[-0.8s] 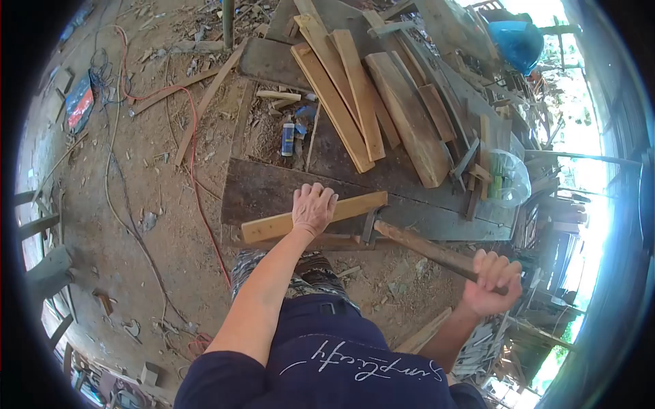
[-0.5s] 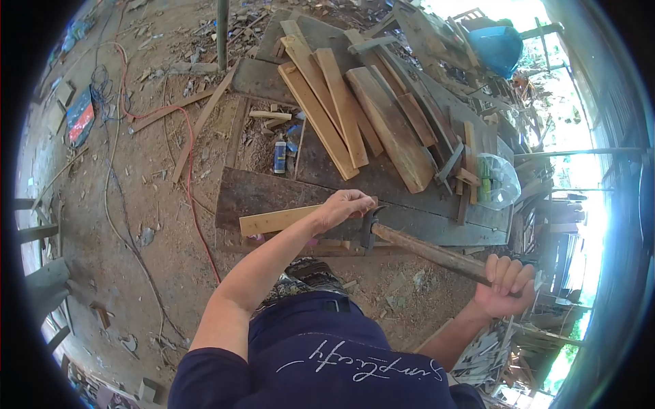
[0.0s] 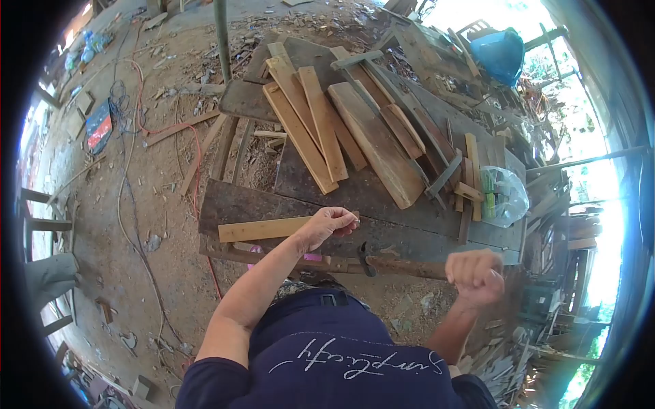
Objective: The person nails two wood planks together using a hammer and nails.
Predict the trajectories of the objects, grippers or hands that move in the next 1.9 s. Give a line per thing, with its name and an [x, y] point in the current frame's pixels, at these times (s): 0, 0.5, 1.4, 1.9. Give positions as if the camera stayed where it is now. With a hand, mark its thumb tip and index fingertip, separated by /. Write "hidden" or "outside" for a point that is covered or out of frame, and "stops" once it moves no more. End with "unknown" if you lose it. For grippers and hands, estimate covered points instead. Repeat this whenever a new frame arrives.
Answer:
claw hammer with wooden handle: [411, 267] [451, 223] [422, 248] [439, 247]
small metal nail: [356, 217] [362, 239] [399, 231] [449, 218]
left hand: [354, 217]/[353, 224] [359, 231]/[355, 232] [403, 230]/[394, 224] [450, 216]/[445, 213]
right hand: [489, 279]/[481, 288] [470, 218]/[466, 228] [453, 252]/[448, 257] [449, 248]/[453, 247]

